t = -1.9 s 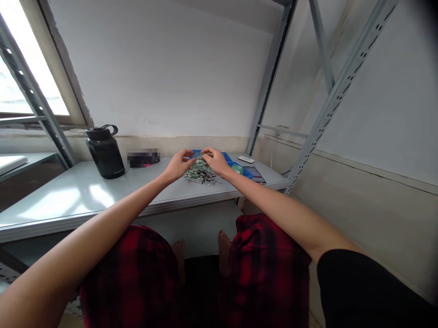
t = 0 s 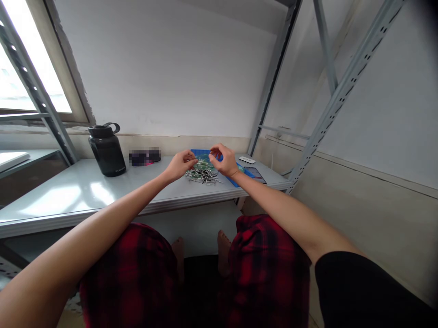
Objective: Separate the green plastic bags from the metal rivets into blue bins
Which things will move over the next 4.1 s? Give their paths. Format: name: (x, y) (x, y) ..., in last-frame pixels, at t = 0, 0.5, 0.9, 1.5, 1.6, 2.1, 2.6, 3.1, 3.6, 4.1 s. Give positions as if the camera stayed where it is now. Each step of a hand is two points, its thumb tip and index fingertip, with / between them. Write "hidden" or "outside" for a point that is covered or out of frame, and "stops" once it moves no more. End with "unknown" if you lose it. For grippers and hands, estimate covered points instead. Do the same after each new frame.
left hand: (200, 162)/(193, 161) (201, 162)/(194, 161) (202, 163)/(199, 161) (202, 164)/(199, 161) (201, 163)/(199, 162) (202, 165)/(199, 166) (203, 159)/(202, 165) (202, 164)/(201, 165) (204, 163)/(199, 163) (205, 161)/(204, 163)
right hand: (209, 156)/(208, 152) (209, 160)/(205, 154) (210, 156)/(210, 161) (212, 149)/(211, 155) (211, 151)/(211, 155) (207, 164)/(196, 156) (208, 162)/(205, 163) (211, 163)/(208, 160) (205, 161)/(205, 162) (213, 159)/(209, 160)

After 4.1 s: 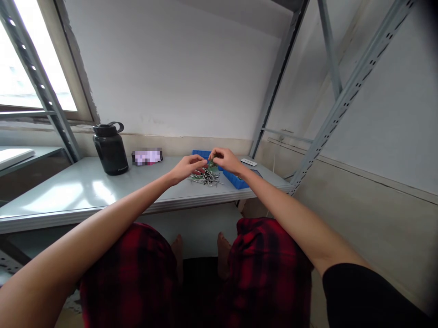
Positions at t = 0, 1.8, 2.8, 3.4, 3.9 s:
small green plastic bag: (211, 167) (239, 171) hidden hidden hidden
small green plastic bag: hidden hidden hidden (182, 163) (196, 159)
left hand: (207, 162)/(207, 165) (190, 178)/(188, 178) (176, 181)/(178, 177) (177, 178)/(176, 177) (190, 164)/(188, 168)
right hand: (215, 160)/(211, 161) (237, 166)/(237, 166) (180, 177)/(182, 179) (187, 161)/(186, 163) (203, 159)/(200, 157)

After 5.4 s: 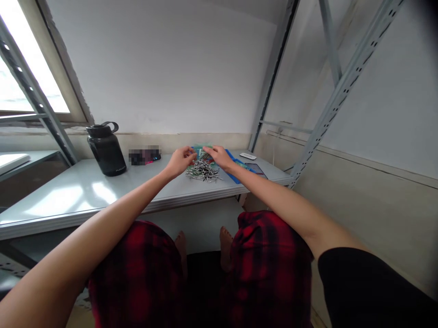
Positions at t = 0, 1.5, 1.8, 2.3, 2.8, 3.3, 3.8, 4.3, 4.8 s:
small green plastic bag: (198, 153) (200, 163) (200, 163) (200, 163) (201, 164) (200, 164) (199, 158) stops
left hand: (198, 155)/(196, 156) (196, 162)/(194, 165) (196, 163)/(194, 166) (196, 163)/(194, 166) (196, 164)/(194, 166) (196, 164)/(194, 166) (198, 162)/(195, 163) (202, 163)/(202, 163) (199, 157)/(196, 159)
right hand: (201, 147)/(203, 154) (204, 164)/(214, 171) (204, 164)/(214, 171) (204, 164)/(214, 171) (204, 164)/(214, 170) (205, 163)/(214, 169) (202, 156)/(214, 166) (197, 157)/(203, 161) (208, 156)/(208, 160)

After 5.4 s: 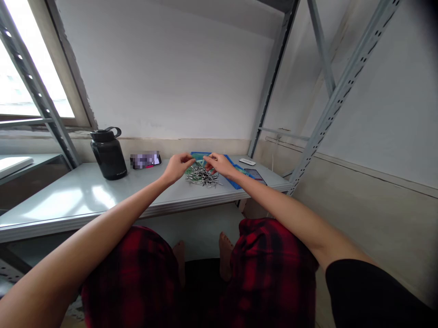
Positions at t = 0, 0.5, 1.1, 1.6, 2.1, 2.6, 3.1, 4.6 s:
small green plastic bag: (198, 161) (220, 151) (235, 172) hidden hidden hidden hidden hidden
small green plastic bag: hidden hidden hidden hidden hidden hidden (188, 161) (179, 157)
left hand: (197, 159)/(194, 162) (202, 168)/(205, 166) (188, 170)/(191, 170) (179, 176)/(179, 179) (172, 182)/(173, 181) (174, 180)/(174, 182) (173, 180)/(173, 182) (178, 160)/(173, 160)
right hand: (204, 156)/(206, 161) (220, 151)/(220, 146) (234, 174)/(235, 172) (193, 181)/(191, 180) (184, 178)/(184, 177) unknown

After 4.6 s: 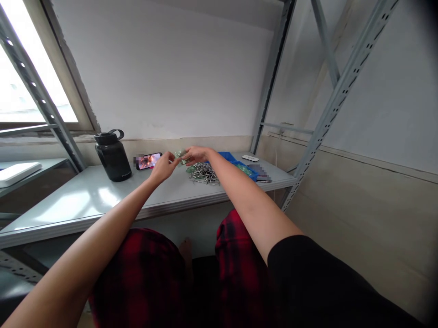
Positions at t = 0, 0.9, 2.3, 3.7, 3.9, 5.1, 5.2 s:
small green plastic bag: (181, 157) (176, 158) (215, 156) (213, 163) (213, 165) (211, 169) (210, 169)
left hand: (180, 159)/(175, 160) (182, 160)/(180, 162) (213, 157)/(212, 159) (209, 165)/(209, 167) (208, 167)/(209, 169) (210, 174)/(210, 176) (210, 173)/(210, 176)
right hand: (181, 159)/(179, 157) (171, 154)/(171, 160) (215, 156)/(216, 154) (213, 166)/(214, 160) (214, 169)/(213, 163) (213, 169)/(209, 166) (213, 170)/(209, 166)

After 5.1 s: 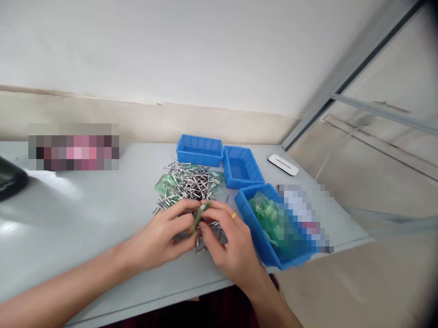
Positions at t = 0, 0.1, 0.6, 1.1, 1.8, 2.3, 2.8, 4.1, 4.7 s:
small green plastic bag: (198, 217) (198, 218) (199, 213) (202, 214) (208, 211) (216, 207) (270, 190) hidden hidden
left hand: (195, 231)/(194, 237) (195, 230)/(194, 238) (199, 229)/(201, 229) (195, 218)/(197, 204) (195, 209)/(203, 194) (205, 210)/(210, 206) (203, 205)/(211, 198) (158, 205)/(166, 198) (159, 211)/(166, 205)
right hand: (204, 225)/(195, 213) (204, 227)/(195, 215) (192, 235)/(197, 211) (211, 215)/(212, 200) (211, 215)/(200, 202) (216, 212)/(215, 201) (270, 191)/(266, 181) unknown

